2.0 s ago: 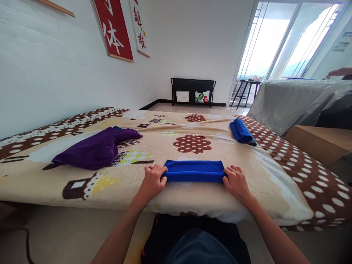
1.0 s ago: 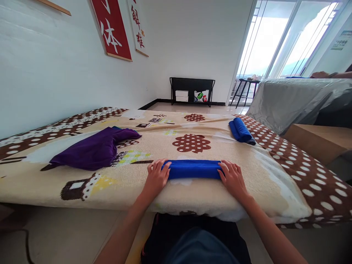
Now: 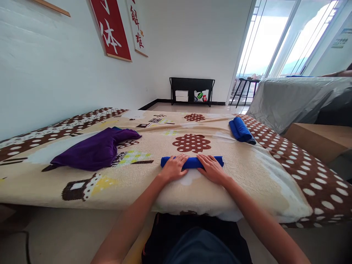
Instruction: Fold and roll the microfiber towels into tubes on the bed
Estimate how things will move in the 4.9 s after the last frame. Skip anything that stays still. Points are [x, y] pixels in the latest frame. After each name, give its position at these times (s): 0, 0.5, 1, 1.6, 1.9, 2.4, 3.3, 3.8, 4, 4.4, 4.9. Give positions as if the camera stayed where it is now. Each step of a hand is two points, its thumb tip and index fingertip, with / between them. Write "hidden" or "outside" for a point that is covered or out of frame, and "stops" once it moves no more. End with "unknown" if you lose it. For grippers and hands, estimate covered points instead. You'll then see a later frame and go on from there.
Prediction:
blue microfiber towel: [193, 162] [193, 160] [211, 149] [212, 150] [219, 116] [220, 125] [223, 128] stops
purple microfiber towel: [94, 150] [94, 150] [94, 150] [94, 150] [94, 150] [94, 145] [94, 146] [150, 149] [159, 148] [176, 149] [189, 158]
left hand: [188, 169]/[190, 157] [179, 164]/[178, 155] [191, 168]/[191, 160] [208, 199]/[208, 181] [169, 153]/[170, 143] [115, 152]/[106, 148] [106, 133]/[106, 140] [188, 134]/[187, 142] [177, 126]/[176, 133] [183, 177]/[189, 153] [160, 172]/[172, 165]
right hand: [199, 168]/[196, 156] [214, 165]/[211, 156] [227, 142]/[226, 135] [208, 126]/[214, 123] [229, 80]/[237, 95] [223, 134]/[224, 131] [230, 139]/[229, 131] [191, 153]/[187, 152] [202, 140]/[198, 134] [238, 125]/[229, 126] [245, 160]/[239, 153]

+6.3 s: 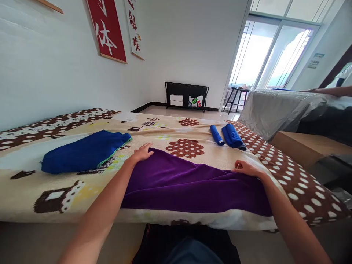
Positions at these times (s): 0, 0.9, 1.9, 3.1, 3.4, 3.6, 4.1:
purple microfiber towel: [190, 187] [188, 179] [187, 180] [186, 182] [185, 186] [185, 186] [186, 183]
left hand: [157, 152]/[156, 146] [144, 141]/[141, 140] [140, 143]/[139, 141] [139, 139]/[138, 140] [142, 142]/[140, 143] [141, 140]/[139, 142] [166, 145]/[166, 140]
right hand: [233, 170]/[236, 170] [243, 167]/[240, 163] [249, 165]/[248, 163] [240, 142]/[241, 142] [235, 146]/[238, 149] [237, 145]/[241, 148] [233, 146]/[234, 147]

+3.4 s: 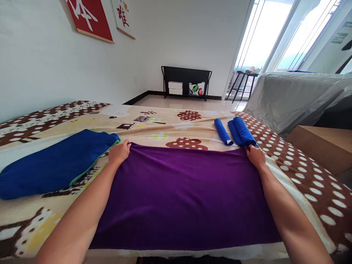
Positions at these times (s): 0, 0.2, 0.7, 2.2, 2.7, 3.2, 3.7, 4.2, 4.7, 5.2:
left hand: [131, 145]/[130, 145] [129, 143]/[128, 145] [161, 149]/[161, 142] [63, 228]/[73, 224] [125, 211]/[125, 187] [161, 155]/[159, 148] [154, 148]/[151, 142] [144, 152]/[138, 146] [146, 157]/[145, 149] [84, 226]/[72, 207]
right hand: [246, 147]/[249, 150] [249, 146]/[252, 149] [244, 149]/[245, 149] [305, 233]/[309, 244] [267, 208]/[265, 193] [220, 158]/[219, 151] [233, 154]/[233, 151] [250, 155]/[250, 151] [243, 162]/[243, 154] [290, 224]/[290, 209]

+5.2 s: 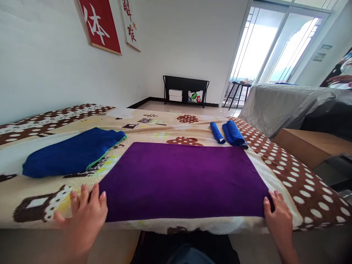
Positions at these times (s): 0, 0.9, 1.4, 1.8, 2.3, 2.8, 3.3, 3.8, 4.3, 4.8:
purple microfiber towel: [183, 180] [183, 184] [191, 179] [216, 130] [193, 126] [185, 124] [180, 133] [187, 127] [184, 132] [186, 112]
left hand: [102, 195]/[95, 179] [192, 146]/[190, 142] [191, 132]/[189, 129] [152, 77]/[150, 82] [127, 59]/[122, 62] [121, 69]/[121, 66] [122, 85]/[118, 81] [122, 83]/[119, 83] [121, 78]/[117, 77] [132, 80]/[128, 80]

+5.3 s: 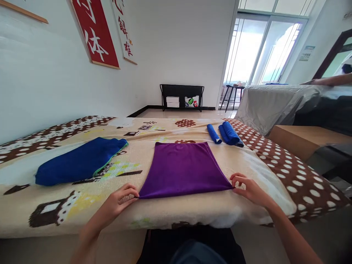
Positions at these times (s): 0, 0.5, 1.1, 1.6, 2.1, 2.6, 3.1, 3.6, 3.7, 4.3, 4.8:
left hand: [138, 197]/[140, 200] [164, 178]/[164, 179] [150, 192]/[149, 179] [187, 154]/[185, 149] [176, 150]/[174, 146] [178, 196]/[182, 182] [138, 209]/[147, 202] [136, 207]/[142, 203] [135, 206]/[141, 204] [141, 196]/[140, 195] [139, 195]/[143, 196]
right hand: [233, 189]/[235, 190] [211, 174]/[207, 172] [227, 186]/[223, 178] [186, 151]/[184, 147] [196, 149]/[198, 144] [194, 189]/[188, 179] [233, 201]/[226, 192] [235, 198]/[228, 193] [235, 197]/[229, 193] [230, 187]/[227, 184] [230, 188]/[225, 185]

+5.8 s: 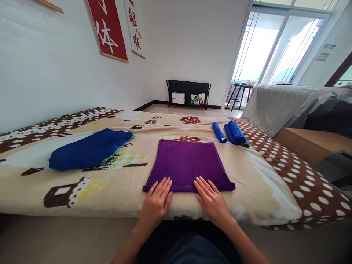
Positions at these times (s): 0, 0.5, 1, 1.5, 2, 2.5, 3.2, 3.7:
left hand: [170, 195]/[175, 182] [148, 194]/[155, 186] [140, 194]/[144, 191] [158, 188]/[163, 183] [159, 199]/[167, 188] [147, 198]/[150, 195] [183, 197]/[193, 188] [150, 199]/[154, 184]
right hand: [200, 195]/[193, 182] [230, 193]/[224, 183] [239, 195]/[233, 191] [223, 189]/[217, 183] [223, 197]/[216, 187] [230, 199]/[227, 192] [196, 200]/[186, 190] [234, 198]/[229, 185]

